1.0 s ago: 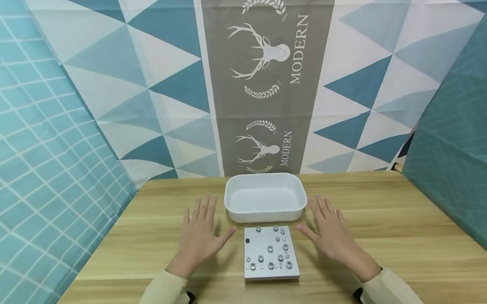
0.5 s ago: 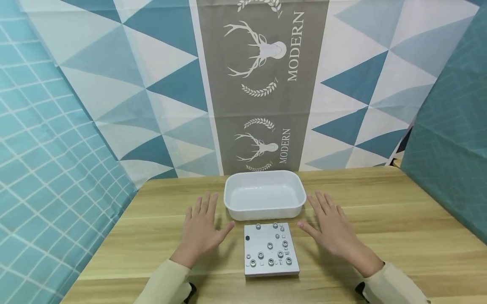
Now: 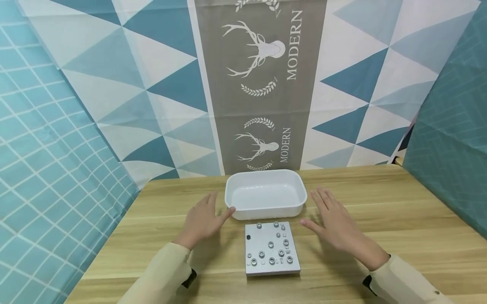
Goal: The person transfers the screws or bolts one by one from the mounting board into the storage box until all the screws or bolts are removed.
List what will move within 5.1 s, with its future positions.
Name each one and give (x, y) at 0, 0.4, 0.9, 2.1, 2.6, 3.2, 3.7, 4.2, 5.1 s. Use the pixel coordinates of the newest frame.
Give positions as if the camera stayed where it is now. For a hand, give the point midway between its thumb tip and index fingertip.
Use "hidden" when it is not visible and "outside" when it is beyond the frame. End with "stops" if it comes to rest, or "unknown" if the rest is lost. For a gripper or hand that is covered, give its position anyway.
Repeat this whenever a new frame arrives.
right hand: (303, 206) (302, 206) (297, 210) (285, 226) (279, 233) stops

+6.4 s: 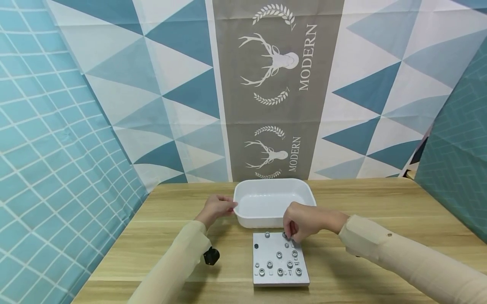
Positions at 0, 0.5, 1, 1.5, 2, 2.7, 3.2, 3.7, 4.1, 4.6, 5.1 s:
small silver bolt: (291, 237) (292, 236) (291, 235) (291, 230) (290, 222) (290, 213) (286, 208) (282, 203) (277, 199) (272, 199) (272, 196)
right hand: (289, 241) (289, 239) (288, 236) (289, 228) (288, 221) (287, 212) (282, 206) (278, 200) (274, 196) (269, 196) (269, 194)

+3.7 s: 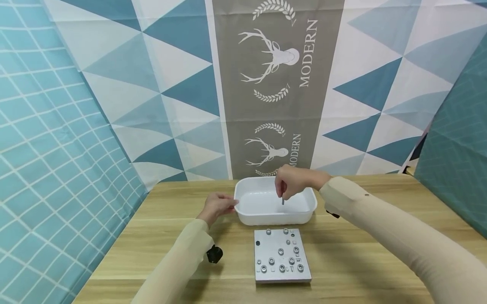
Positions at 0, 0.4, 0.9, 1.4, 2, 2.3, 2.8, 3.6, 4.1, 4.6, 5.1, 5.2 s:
small silver bolt: (283, 200) (278, 196) (273, 196) (273, 194) (276, 200) (275, 200) (275, 201) hidden hidden (277, 200) stops
right hand: (279, 198) (275, 193) (270, 193) (270, 192) (273, 198) (272, 198) (272, 194) (274, 203) (278, 208) (283, 218) (285, 227) (286, 229)

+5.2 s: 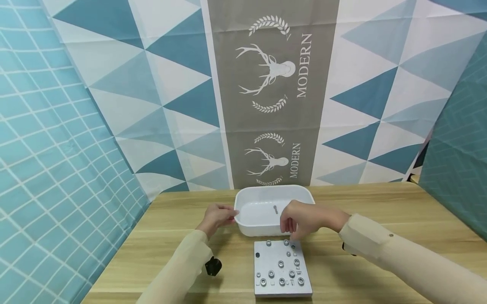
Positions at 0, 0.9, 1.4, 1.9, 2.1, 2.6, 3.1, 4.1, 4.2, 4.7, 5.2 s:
small silver bolt: (288, 253) (288, 253) (289, 253) (288, 254) (288, 253) (289, 252) (288, 251) (289, 245) (288, 243) (284, 222) (281, 210)
right hand: (285, 238) (287, 257) (285, 258) (284, 258) (283, 258) (284, 256) (285, 255) (286, 245) (286, 242) (282, 222) (278, 208)

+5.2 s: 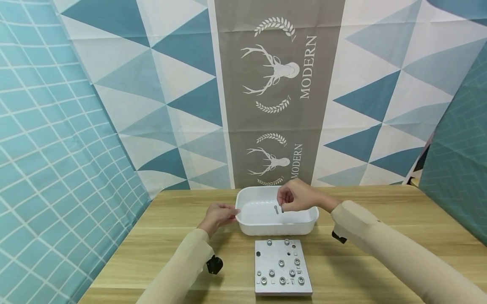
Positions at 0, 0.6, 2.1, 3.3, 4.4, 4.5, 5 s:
small silver bolt: (282, 209) (283, 201) (274, 192) (255, 217) stops
right hand: (280, 207) (278, 197) (270, 188) (274, 202) (284, 236) (285, 238) (290, 256)

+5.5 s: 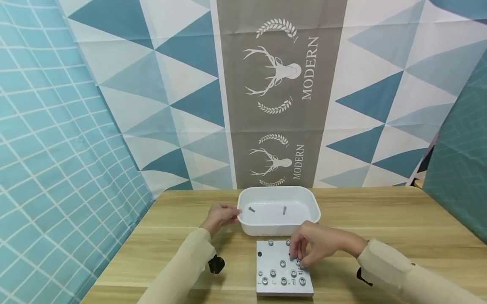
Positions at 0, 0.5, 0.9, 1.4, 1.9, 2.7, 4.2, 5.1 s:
large silver bolt: (298, 263) (299, 262) (298, 261) (298, 261) (298, 260) (297, 257) (291, 228) (286, 214)
right hand: (293, 266) (295, 267) (294, 266) (294, 266) (295, 264) (294, 259) (289, 229) (282, 215)

